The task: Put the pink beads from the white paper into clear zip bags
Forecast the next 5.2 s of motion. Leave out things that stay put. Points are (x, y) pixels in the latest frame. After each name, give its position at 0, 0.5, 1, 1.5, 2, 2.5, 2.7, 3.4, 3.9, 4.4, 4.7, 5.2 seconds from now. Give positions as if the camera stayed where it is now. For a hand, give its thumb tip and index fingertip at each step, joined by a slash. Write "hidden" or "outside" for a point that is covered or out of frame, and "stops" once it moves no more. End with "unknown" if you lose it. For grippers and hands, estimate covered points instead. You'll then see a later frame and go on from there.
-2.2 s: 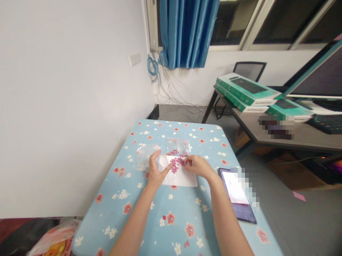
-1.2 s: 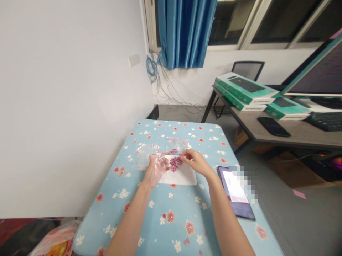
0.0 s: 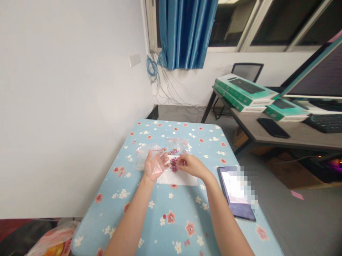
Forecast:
clear zip bag: (157, 163) (156, 163) (159, 163) (163, 166) (159, 163) (158, 163) (157, 163) (161, 165) stops
left hand: (152, 149)/(165, 150) (151, 148)/(164, 149) (155, 149)/(167, 151) (161, 154)/(172, 157) (153, 150)/(166, 151) (151, 149)/(165, 150) (151, 149)/(165, 150) (154, 153)/(170, 156) (155, 151)/(170, 155) (151, 149)/(164, 149) (151, 149)/(164, 149) (154, 149)/(168, 151)
right hand: (179, 166)/(178, 166) (178, 170)/(177, 169) (177, 157)/(177, 158) (171, 153)/(169, 153) (178, 153)/(177, 155) (174, 173)/(176, 172) (176, 172)/(175, 172) (172, 153)/(171, 154) (171, 152)/(168, 151) (180, 169)/(178, 169) (179, 170)/(176, 170) (177, 153)/(177, 154)

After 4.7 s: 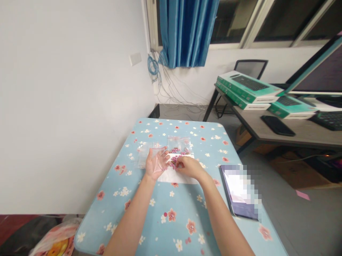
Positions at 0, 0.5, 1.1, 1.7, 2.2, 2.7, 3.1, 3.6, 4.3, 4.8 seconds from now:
left hand: (152, 147)/(166, 148) (156, 147)/(169, 149) (158, 150)/(169, 153) (150, 147)/(162, 146) (151, 147)/(163, 146) (157, 149)/(168, 149) (160, 151)/(170, 153) (157, 150)/(169, 151) (149, 147)/(161, 145) (156, 150)/(164, 147)
right hand: (180, 169)/(178, 169) (178, 151)/(178, 152) (169, 149)/(167, 149) (177, 165)/(178, 168) (177, 169)/(177, 170) (178, 151)/(179, 153) (170, 150)/(169, 150) (173, 149)/(172, 149) (176, 163)/(176, 165) (174, 157)/(175, 159)

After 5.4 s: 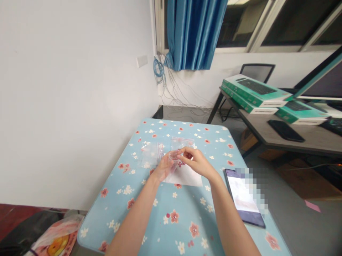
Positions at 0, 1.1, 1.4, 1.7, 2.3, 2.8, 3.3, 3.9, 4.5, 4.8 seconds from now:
clear zip bag: (173, 162) (179, 158) (179, 158) (179, 158) (180, 160) (180, 161) (183, 159) (187, 146) stops
left hand: (174, 161)/(178, 152) (176, 149)/(169, 144) (175, 148)/(175, 149) (173, 148)/(173, 153) (177, 153)/(176, 154) (180, 154)/(180, 156) (177, 152)/(177, 154) (179, 144)/(181, 147) (184, 137)/(186, 135) (185, 139)/(187, 136)
right hand: (179, 155)/(178, 157) (184, 149)/(184, 154) (186, 147)/(185, 151) (185, 149)/(185, 151) (182, 151)/(182, 152) (182, 154)/(181, 155) (189, 150)/(188, 151) (191, 147)/(189, 146) (194, 147)/(193, 146) (194, 147)/(194, 146)

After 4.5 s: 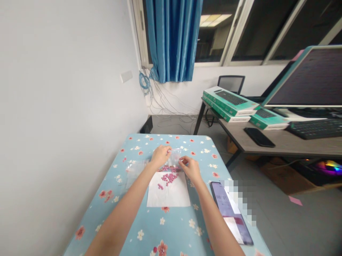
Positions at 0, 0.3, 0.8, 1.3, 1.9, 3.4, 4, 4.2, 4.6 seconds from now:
clear zip bag: (136, 174) (136, 174) (136, 174) (142, 177) (143, 178) (149, 185) stops
left hand: (169, 152)/(172, 150) (171, 154)/(173, 150) (144, 162)/(143, 156) (146, 183)/(148, 162) (151, 180)/(151, 163) (158, 185)/(149, 172) (162, 187)/(154, 174) (161, 187)/(154, 174) (159, 186)/(151, 174)
right hand: (180, 162)/(179, 161) (180, 162)/(181, 160) (168, 165)/(167, 164) (150, 174)/(148, 171) (151, 175)/(148, 174) (164, 189)/(164, 189) (158, 179)/(158, 179) (156, 181)/(155, 181) (162, 177)/(160, 177)

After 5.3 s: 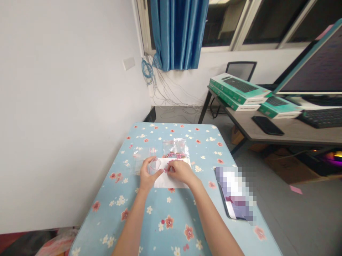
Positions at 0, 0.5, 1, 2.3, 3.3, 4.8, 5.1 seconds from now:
right hand: (170, 172)/(169, 172) (168, 162)/(167, 162) (164, 167)/(164, 166) (168, 170)/(170, 170) (162, 166)/(162, 165) (170, 162)/(169, 161) (165, 163)/(164, 163)

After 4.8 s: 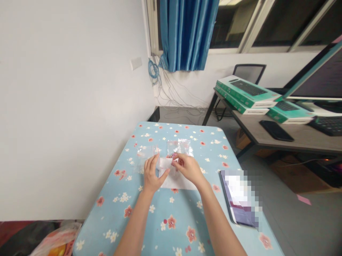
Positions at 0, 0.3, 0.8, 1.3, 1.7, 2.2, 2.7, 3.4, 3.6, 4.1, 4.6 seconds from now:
right hand: (174, 162)/(173, 161) (169, 163)/(168, 163) (170, 163)/(168, 161) (171, 170)/(170, 169) (170, 170)/(169, 170) (171, 168)/(169, 167) (169, 162)/(168, 162) (178, 165)/(181, 167) (178, 169)/(181, 170) (180, 170)/(179, 171) (171, 161)/(171, 162)

